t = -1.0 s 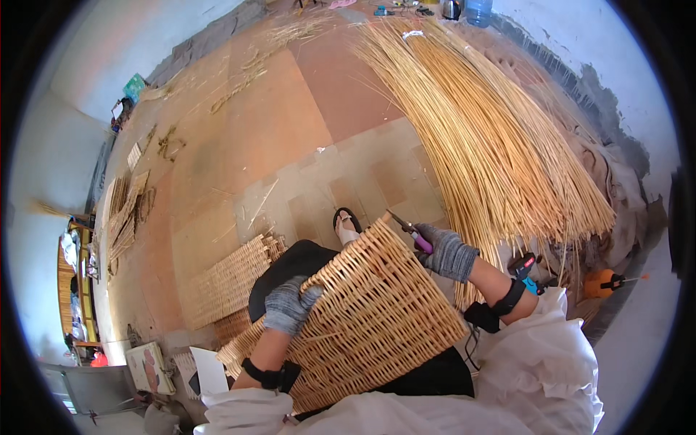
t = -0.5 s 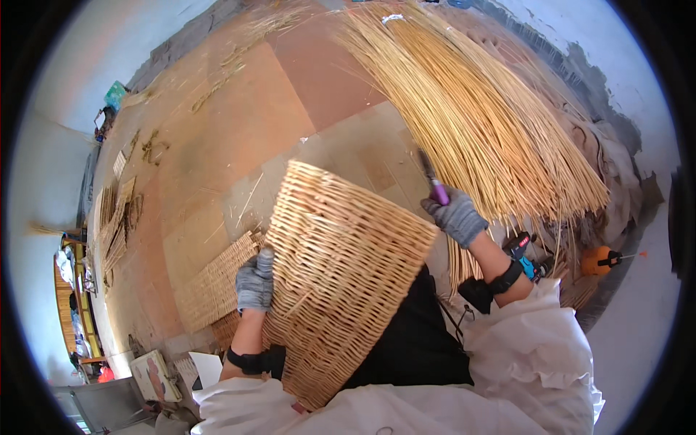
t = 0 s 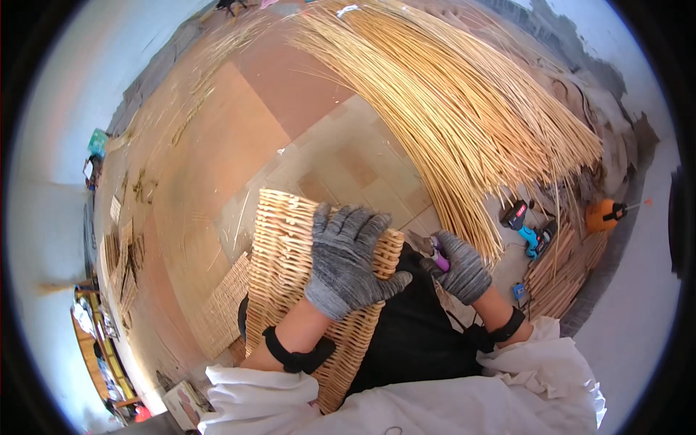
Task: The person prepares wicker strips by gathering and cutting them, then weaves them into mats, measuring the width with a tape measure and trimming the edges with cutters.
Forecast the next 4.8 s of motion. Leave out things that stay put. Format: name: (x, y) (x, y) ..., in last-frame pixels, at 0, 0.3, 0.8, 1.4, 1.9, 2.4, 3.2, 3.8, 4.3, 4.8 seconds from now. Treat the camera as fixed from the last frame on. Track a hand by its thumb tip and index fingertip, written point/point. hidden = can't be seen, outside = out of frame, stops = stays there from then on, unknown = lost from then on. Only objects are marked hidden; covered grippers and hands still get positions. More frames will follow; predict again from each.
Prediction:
woven wicker mat: (304, 299) (302, 299) (307, 303) (270, 343) (316, 319) (322, 315) (307, 314) (304, 315) (294, 313) (305, 307)
purple-handled cutters: (432, 252) (421, 269) (443, 250) (389, 340) (481, 262) (438, 259) (462, 216) (437, 233) (437, 249) (422, 275)
left hand: (404, 277)/(384, 220) (398, 278)/(380, 232) (403, 275)/(384, 232) (227, 374)/(227, 363) (376, 384)/(355, 353) (403, 254)/(376, 192) (412, 271)/(393, 232) (404, 266)/(384, 230) (401, 272)/(380, 238) (401, 269)/(380, 235)
right hand: (424, 264)/(434, 241) (416, 283)/(430, 253) (444, 259)/(455, 249) (393, 323)/(381, 321) (463, 279)/(457, 269) (431, 270)/(436, 253) (459, 215)/(453, 213) (433, 236)/(431, 232) (422, 261)/(426, 245) (414, 293)/(427, 260)

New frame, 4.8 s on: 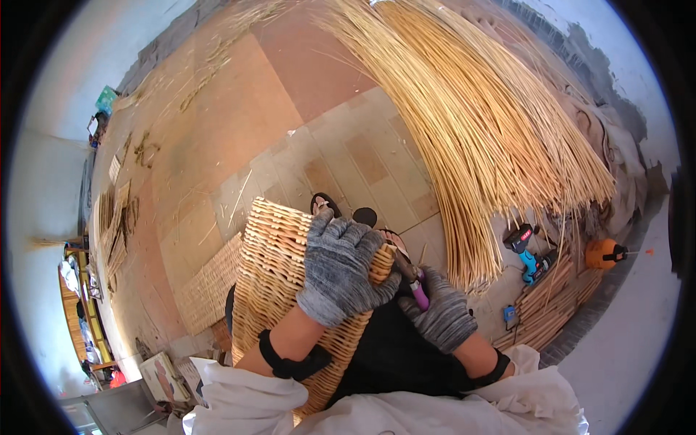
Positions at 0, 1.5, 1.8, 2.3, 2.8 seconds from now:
woven wicker mat: (291, 302) (137, 250) (192, 265) (229, 294) (228, 285)
purple-handled cutters: (414, 285) (354, 289) (454, 272) (480, 253) (462, 262)
left hand: (394, 278)/(378, 240) (120, 314)/(133, 306) (251, 308)/(251, 268) (279, 322)/(278, 292) (269, 307)/(267, 282)
right hand: (404, 302)/(422, 270) (347, 329)/(333, 302) (445, 294)/(423, 292) (461, 257)/(458, 268) (438, 272)/(442, 274)

